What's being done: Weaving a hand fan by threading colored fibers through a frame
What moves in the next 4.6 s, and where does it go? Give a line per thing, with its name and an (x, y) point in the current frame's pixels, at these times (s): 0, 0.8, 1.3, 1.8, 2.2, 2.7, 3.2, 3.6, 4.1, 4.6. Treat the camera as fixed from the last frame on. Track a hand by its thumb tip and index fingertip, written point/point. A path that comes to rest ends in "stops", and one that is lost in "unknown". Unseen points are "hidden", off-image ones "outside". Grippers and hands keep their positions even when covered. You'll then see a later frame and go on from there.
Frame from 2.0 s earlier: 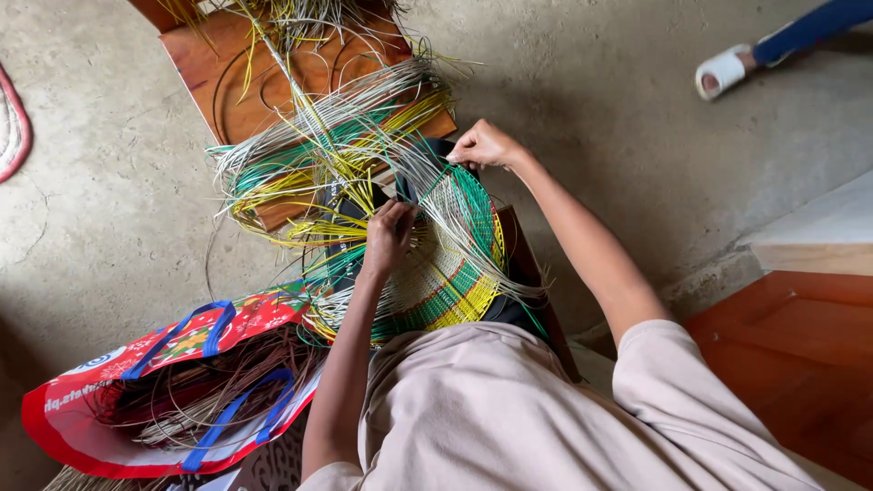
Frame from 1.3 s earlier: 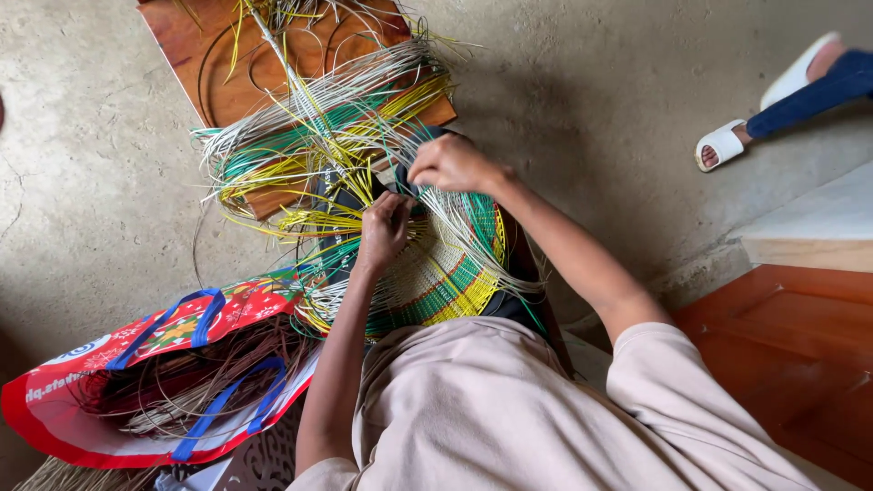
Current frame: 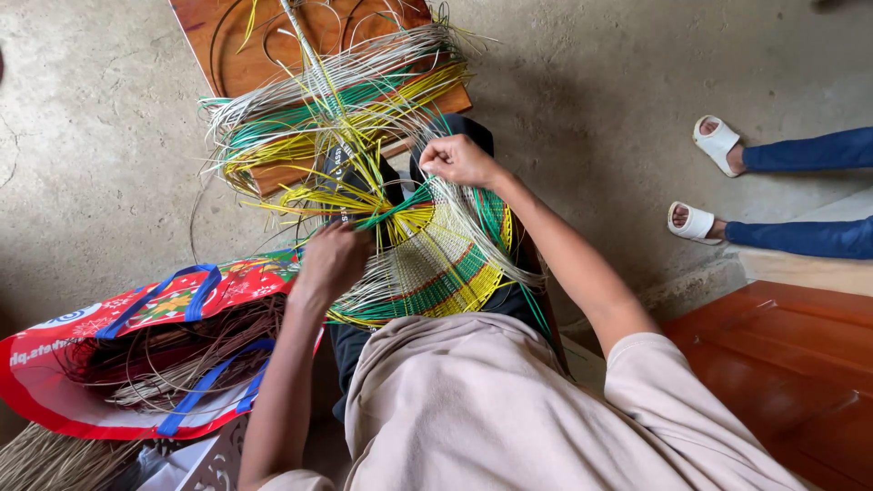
left hand: (373, 242)/(365, 248) (370, 256)/(370, 256) (372, 255)/(369, 259) (378, 254)/(375, 259) (382, 253)/(375, 263) (384, 250)/(378, 260) (400, 196)/(393, 199) (387, 221)/(380, 227) (388, 226)/(380, 233) (368, 221)/(376, 214)
right hand: (423, 167)/(421, 166) (455, 138)/(448, 133) (455, 142)/(447, 141) (456, 143)/(449, 142) (457, 143)/(450, 142) (457, 143)/(449, 142) (460, 145)/(452, 145) (459, 148)/(453, 144) (413, 185)/(428, 186) (383, 155)/(383, 151)

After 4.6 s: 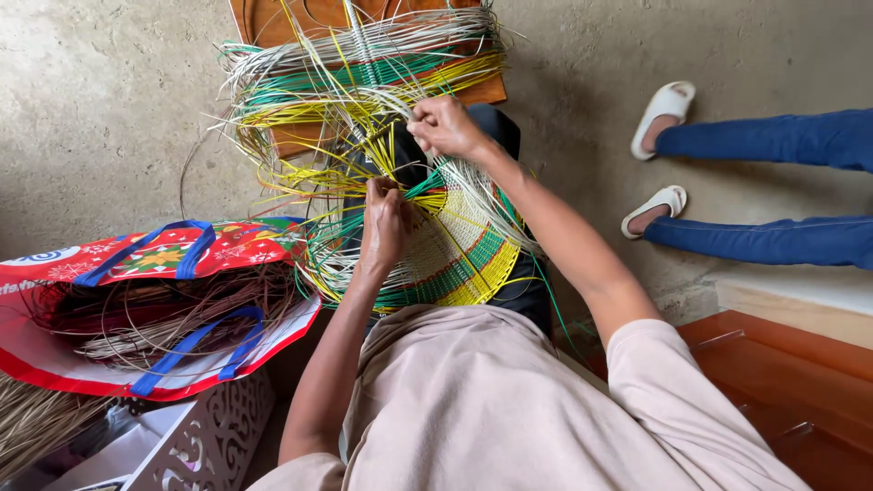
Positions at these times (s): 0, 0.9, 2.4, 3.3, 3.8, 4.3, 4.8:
woven fan with green, yellow and cream fibers: (450, 244) (438, 242) (453, 218) (456, 220) (459, 212) (448, 214) (449, 217)
left hand: (392, 196)/(400, 190) (374, 226)/(375, 232) (336, 286)/(340, 289) (364, 275)/(354, 262) (367, 271)/(354, 261) (341, 262)/(349, 257) (337, 261)/(339, 258)
right hand: (414, 130)/(414, 126) (406, 220)/(390, 198) (354, 280)/(341, 279) (365, 267)/(375, 272) (366, 268)/(377, 272) (356, 262)/(358, 268) (363, 257)/(347, 248)

